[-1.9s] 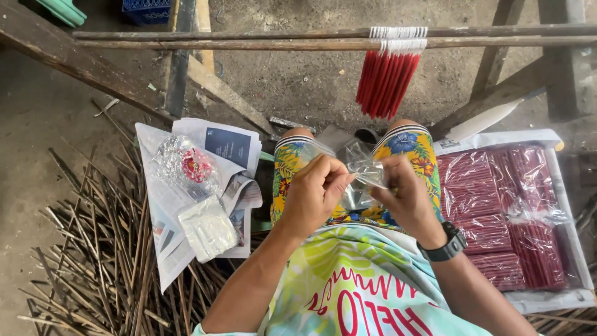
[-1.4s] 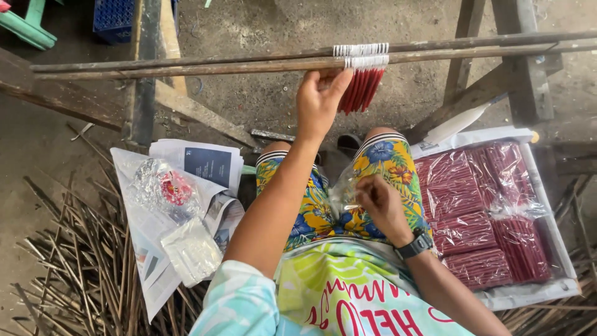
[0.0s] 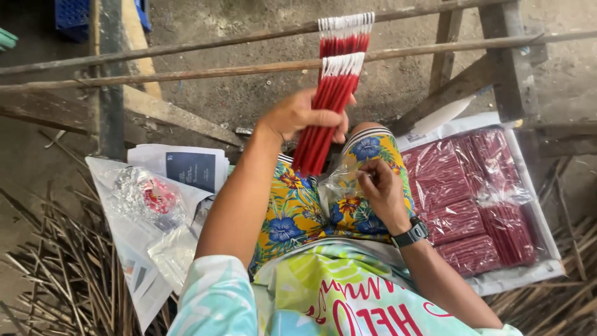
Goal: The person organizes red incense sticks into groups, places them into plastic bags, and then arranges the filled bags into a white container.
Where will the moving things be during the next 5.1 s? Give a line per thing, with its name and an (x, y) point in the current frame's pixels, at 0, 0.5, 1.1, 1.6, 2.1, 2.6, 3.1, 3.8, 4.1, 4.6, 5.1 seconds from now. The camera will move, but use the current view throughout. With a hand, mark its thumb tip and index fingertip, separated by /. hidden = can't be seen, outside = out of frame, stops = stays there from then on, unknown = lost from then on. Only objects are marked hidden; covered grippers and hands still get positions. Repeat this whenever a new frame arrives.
clear plastic bag: (340, 182) (324, 180) (338, 179) (339, 175) (331, 147) (327, 128) (324, 129) (334, 138) (336, 133) (338, 136) (347, 140)
bundle of red sticks with white ends: (326, 112) (344, 113) (345, 108) (343, 106) (341, 97) (338, 78) (339, 79) (344, 86) (347, 85) (344, 88) (344, 90)
bundle of red sticks with white ends: (345, 37) (345, 37) (345, 37) (345, 37) (345, 37) (345, 37) (342, 36) (301, 96) (301, 101) (306, 106) (299, 94)
left hand: (348, 118)/(347, 111) (362, 120)/(363, 100) (363, 114)/(358, 100) (333, 141)/(344, 137) (316, 128)/(321, 121) (317, 124)/(324, 116) (346, 58)/(343, 20) (316, 113)/(317, 101) (311, 122)/(317, 115) (319, 124)/(326, 107) (315, 84)/(306, 77)
right hand: (360, 173)/(361, 172) (355, 163)/(354, 162) (361, 159)/(360, 159) (357, 153)/(358, 152) (354, 134)/(355, 126) (333, 125)/(330, 110) (327, 136)/(335, 124) (352, 131)/(347, 127) (345, 141)/(341, 136) (345, 148)/(340, 144) (344, 155)/(334, 145)

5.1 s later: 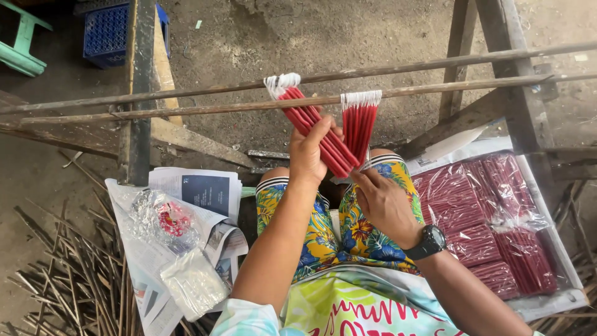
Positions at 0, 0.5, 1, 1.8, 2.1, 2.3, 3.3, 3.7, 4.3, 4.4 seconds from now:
clear plastic bag: (362, 172) (362, 170) (360, 170) (349, 171) (346, 171) (343, 161) (342, 236) outside outside outside
bundle of red sticks with white ends: (359, 126) (363, 121) (364, 121) (365, 118) (365, 118) (359, 116) (384, 216) hidden hidden hidden
bundle of red sticks with white ends: (315, 128) (321, 130) (323, 131) (328, 120) (328, 121) (327, 117) (350, 210) hidden hidden hidden
long wooden rod: (308, 102) (308, 102) (308, 102) (308, 102) (308, 102) (308, 102) (275, 200) (288, 333) outside outside
long wooden rod: (298, 80) (298, 80) (298, 80) (298, 80) (298, 80) (298, 80) (240, 228) outside outside outside
left hand: (331, 120)/(322, 112) (336, 120)/(322, 111) (339, 121)/(325, 111) (348, 145)/(344, 130) (330, 142)/(335, 132) (315, 124)/(312, 105) (293, 212)/(261, 186) outside/(281, 312) outside outside
right hand: (359, 186)/(349, 175) (353, 194)/(341, 171) (359, 195)/(342, 170) (355, 165)/(357, 164) (355, 164)/(357, 162) (350, 149)/(352, 148) (395, 247)/(394, 254) outside/(329, 333) outside/(334, 330) outside/(328, 329)

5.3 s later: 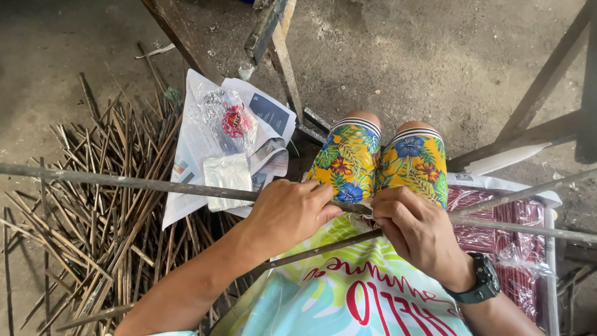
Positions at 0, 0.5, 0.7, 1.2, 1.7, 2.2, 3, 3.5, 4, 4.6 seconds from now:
clear plastic bag: (368, 224) (379, 219) (377, 219) (387, 219) (388, 215) (404, 208) (406, 212) (407, 207) (429, 211) (392, 173)
bundle of red sticks with white ends: hidden hidden hidden (390, 217) (390, 212) (408, 204) (406, 212) (407, 207) (428, 213) (391, 177)
long wooden rod: (331, 246) (333, 246) (346, 247) (336, 246) (322, 230) (338, 197) hidden hidden hidden hidden
long wooden rod: (289, 200) (269, 186) (266, 178) (128, 174) hidden hidden hidden hidden hidden hidden
left hand: (341, 214)/(319, 204) (298, 199)/(276, 191) (281, 185)/(271, 175) outside (63, 163)/(64, 160) (338, 199)/(335, 191) unknown
right hand: (381, 216)/(378, 216) (381, 220)/(384, 197) (385, 211)/(393, 205) (410, 209)/(422, 202) (414, 198)/(424, 189) (432, 182)/(420, 177) (431, 205)/(435, 196) (461, 191)/(433, 174) (447, 203)/(439, 197) (387, 196)/(386, 178)

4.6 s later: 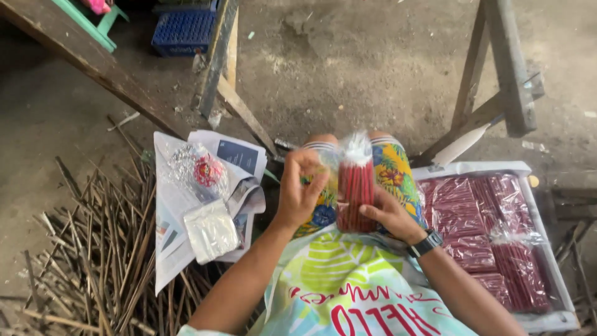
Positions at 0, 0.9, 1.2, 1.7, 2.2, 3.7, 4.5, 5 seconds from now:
clear plastic bag: (355, 187) (371, 165) (399, 155) (504, 159) (569, 221) (523, 160) (525, 152) (525, 152)
bundle of red sticks with white ends: (355, 191) (370, 173) (397, 163) (499, 160) (564, 217) (523, 160) (525, 152) (525, 152)
left hand: (327, 176)/(314, 165) (366, 170)/(358, 152) (381, 173)/(380, 150) (340, 138)/(349, 135) (322, 162)/(321, 162) (340, 148)/(336, 156) (346, 151)/(339, 157) (347, 151)/(340, 157)
right hand: (356, 210)/(352, 192) (358, 201)/(358, 191) (364, 199)/(367, 194) (456, 187)/(450, 183) outside/(572, 240) (474, 186)/(499, 174) (472, 197)/(488, 178) (478, 212)/(477, 187)

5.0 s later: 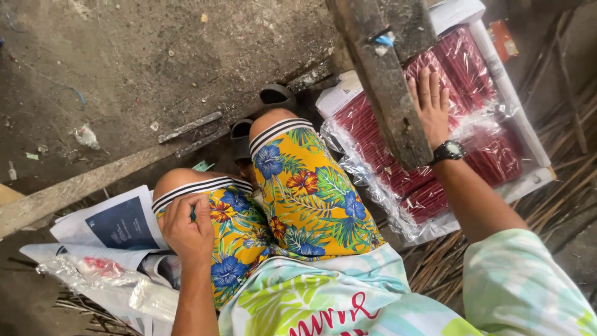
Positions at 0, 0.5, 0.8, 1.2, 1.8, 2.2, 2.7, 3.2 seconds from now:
right hand: (426, 102)/(415, 75) (394, 93)/(430, 63) (396, 95)/(435, 60) (391, 91)/(432, 53) (375, 82)/(425, 54) (361, 95)/(394, 65) (370, 121)/(390, 96) (327, 151)/(320, 127)

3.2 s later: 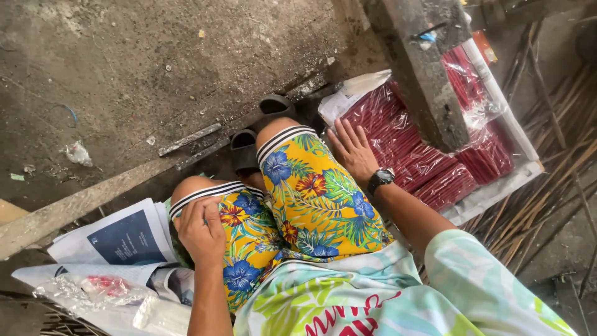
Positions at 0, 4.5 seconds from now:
right hand: (333, 155)/(325, 132) (454, 150)/(495, 139)

